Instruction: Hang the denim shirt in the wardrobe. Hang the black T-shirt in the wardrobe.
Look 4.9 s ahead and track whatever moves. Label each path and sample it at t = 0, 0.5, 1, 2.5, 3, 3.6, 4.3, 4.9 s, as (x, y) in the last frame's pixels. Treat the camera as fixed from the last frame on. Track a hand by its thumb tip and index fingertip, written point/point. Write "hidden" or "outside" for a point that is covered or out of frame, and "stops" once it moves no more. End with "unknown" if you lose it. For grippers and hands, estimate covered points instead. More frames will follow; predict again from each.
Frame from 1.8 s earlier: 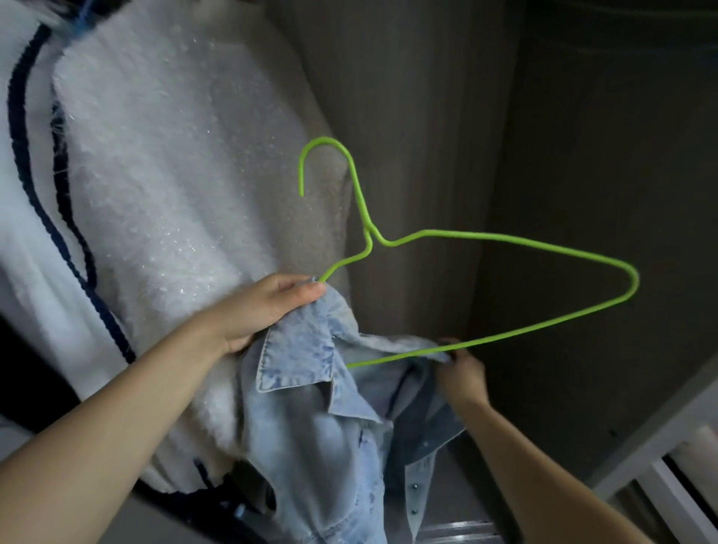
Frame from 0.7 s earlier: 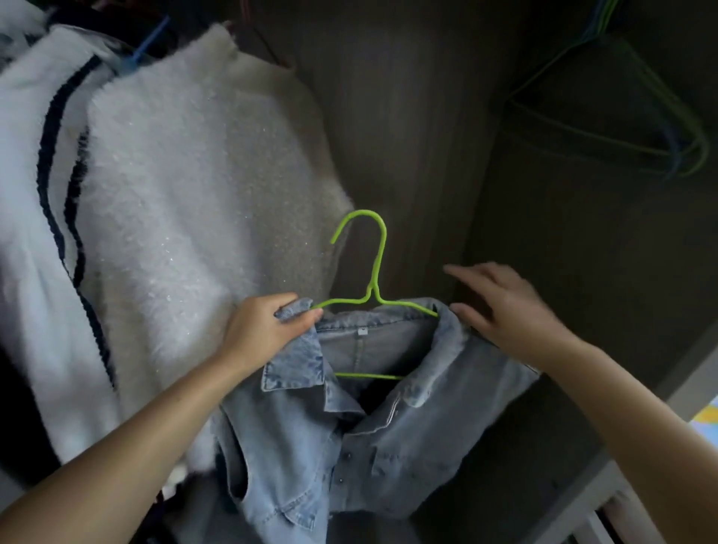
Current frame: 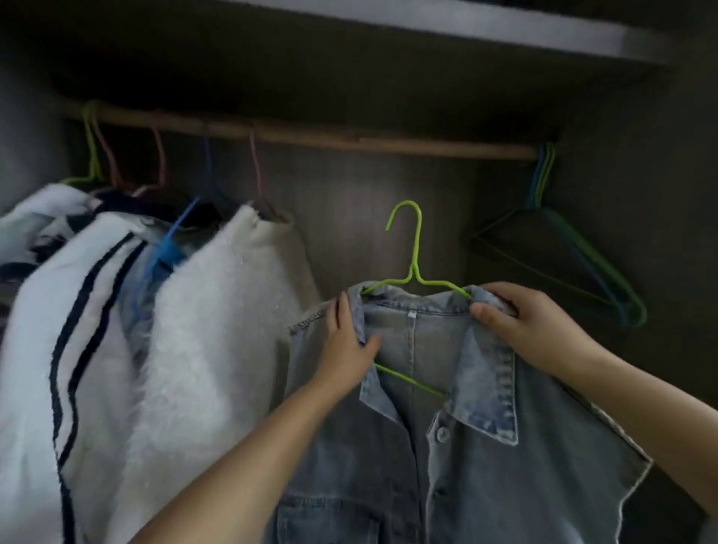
light blue denim shirt: (438, 437) (365, 319) (327, 353) stops
lime green wire hanger: (414, 286) (341, 170) (328, 189) stops
left hand: (376, 328)/(341, 290) (323, 229)/(324, 223) (282, 281)/(290, 272) unknown
right hand: (469, 304)/(461, 296) (350, 168)/(349, 186) (356, 205)/(366, 209) unknown

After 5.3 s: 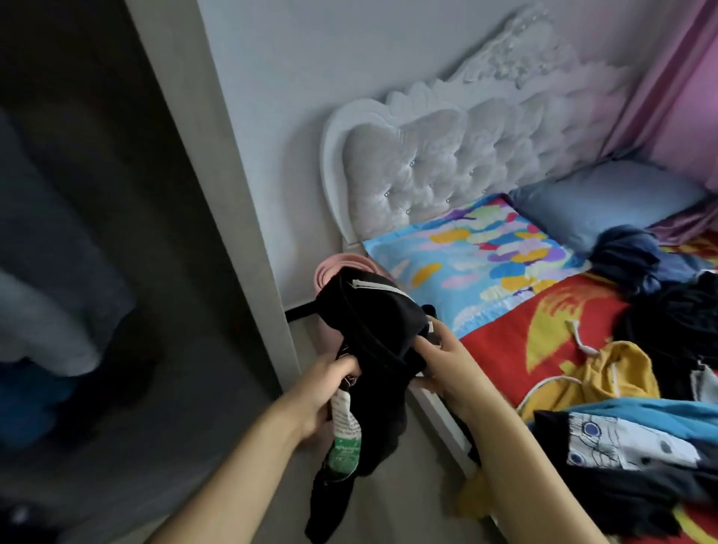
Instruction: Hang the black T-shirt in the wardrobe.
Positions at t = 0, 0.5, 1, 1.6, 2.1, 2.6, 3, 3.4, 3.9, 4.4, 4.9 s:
black shirt with green and white graphic: (365, 376) (298, 465) (166, 403) (68, 330) (91, 243) (97, 243) (84, 266) (92, 345) (110, 379) (231, 421) (269, 458)
blue wire hanger: hidden hidden outside outside outside outside outside (47, 174) outside (25, 376) (83, 391)
left hand: (360, 370)/(367, 371) (208, 377)/(198, 357) outside/(7, 295) outside outside outside outside outside outside outside (68, 341)/(98, 320)
right hand: (403, 336)/(406, 320) (283, 411)/(258, 392) (182, 383)/(201, 361) outside outside outside outside (86, 151)/(59, 185) (15, 230)/outside (109, 351)/(87, 413) (77, 352)/(73, 396)

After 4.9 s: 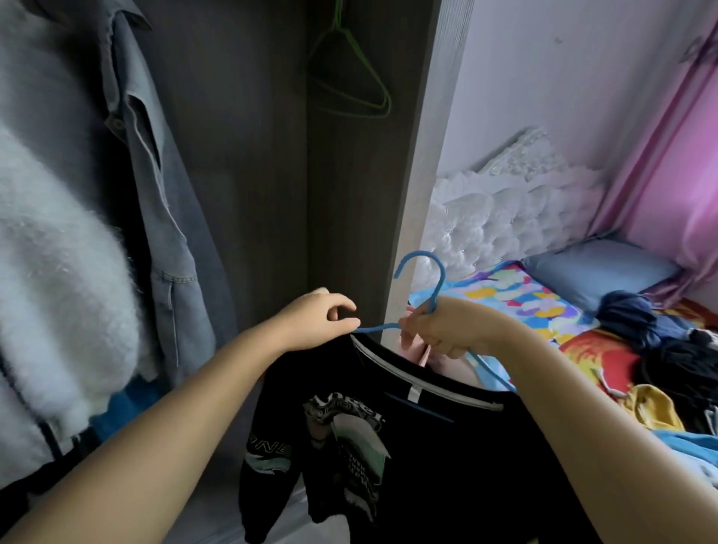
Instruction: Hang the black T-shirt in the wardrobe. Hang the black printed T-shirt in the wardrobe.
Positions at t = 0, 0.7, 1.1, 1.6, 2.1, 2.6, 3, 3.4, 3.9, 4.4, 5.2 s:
black shirt with green and white graphic: (409, 454) (360, 399) (356, 323) (307, 188) (215, 186) (217, 180) stops
blue wire hanger: (429, 337) (337, 262) (351, 204) (251, 30) (190, 12) (179, 15) stops
black and blue cartoon print shirt: hidden hidden hidden hidden hidden hidden (679, 480) (679, 480) (679, 480) (679, 480) (670, 493)
left hand: (357, 322)/(358, 314) (301, 263)/(294, 284) (289, 203)/(293, 205) (164, 142)/(148, 143) (155, 158)/(133, 137) (245, 152)/(243, 120) (439, 317)/(442, 294) (575, 458)/(582, 436) (683, 456)/(689, 446) outside (681, 488)/(678, 470)
right hand: (397, 321)/(403, 346) (435, 304)/(450, 316) (412, 223)/(416, 236) (269, 39)/(280, 67) (186, 39)/(200, 59) (276, 117)/(281, 110) (475, 324)/(476, 313) (669, 535)/(669, 530) outside outside outside

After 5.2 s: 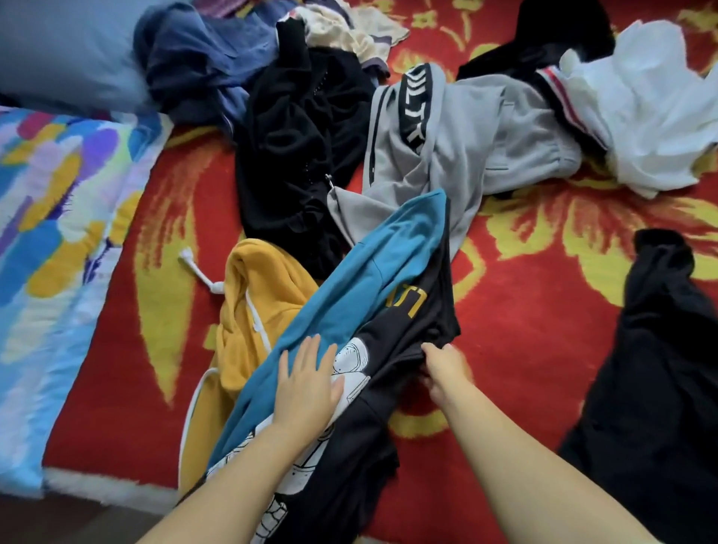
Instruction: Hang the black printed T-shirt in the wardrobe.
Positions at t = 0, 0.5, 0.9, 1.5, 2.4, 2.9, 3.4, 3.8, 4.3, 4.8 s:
black and blue cartoon print shirt: (342, 376) (355, 411) outside hidden hidden hidden hidden hidden hidden hidden
left hand: (333, 404)/(325, 366) (335, 421)/(326, 406) outside/(13, 477) unknown
right hand: (421, 345)/(424, 342) (472, 302)/(442, 291) unknown

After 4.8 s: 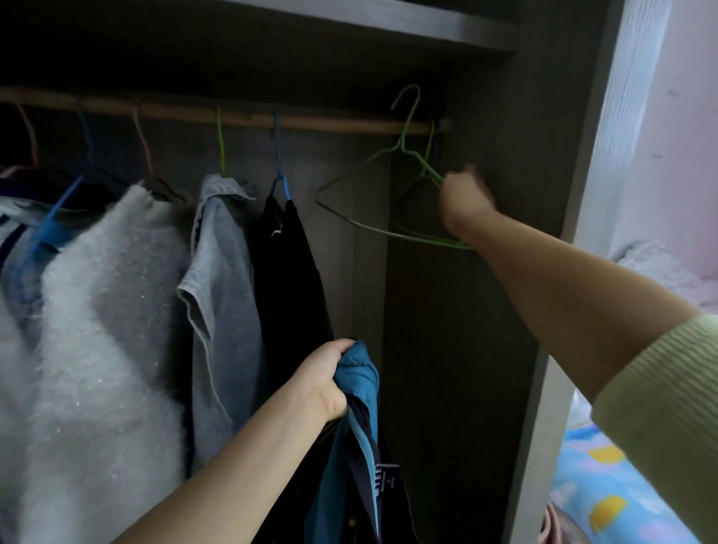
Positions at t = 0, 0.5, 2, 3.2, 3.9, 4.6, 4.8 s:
black shirt with green and white graphic: (292, 314) (292, 314) (292, 314) (292, 314) (285, 355) (235, 352) (246, 404)
blue wire hanger: (280, 184) (280, 184) (280, 184) (280, 184) (262, 186) (224, 181) (215, 181)
black and blue cartoon print shirt: (361, 460) (330, 514) outside outside (377, 345) (279, 385) (279, 385)
green wire hanger: (401, 174) (424, 185) outside (597, 497) (339, 173) (291, 180) (291, 180)
left hand: (366, 345)/(359, 356) (342, 366)/(330, 386) (428, 539)/outside (469, 459)/(470, 460) (258, 241)/(260, 216) (224, 232)/(228, 196) (284, 229)/(288, 191)
right hand: (459, 189)/(460, 184) (460, 266)/(457, 268) outside outside (353, 178)/(349, 188) (322, 177)/(331, 189) (351, 186)/(358, 189)

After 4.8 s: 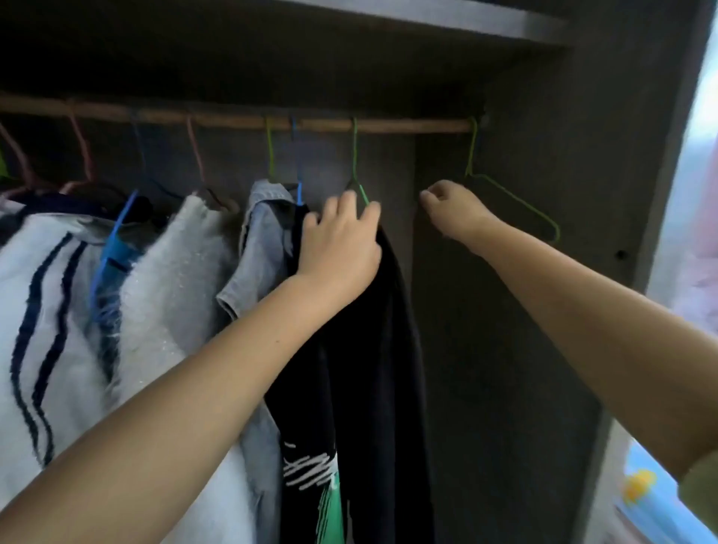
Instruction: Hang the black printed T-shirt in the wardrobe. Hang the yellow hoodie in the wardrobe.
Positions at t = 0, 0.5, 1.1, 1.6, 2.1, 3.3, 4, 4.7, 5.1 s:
left hand: (370, 236)/(369, 197) outside outside outside outside outside outside outside outside
right hand: (420, 189)/(422, 193) outside unknown

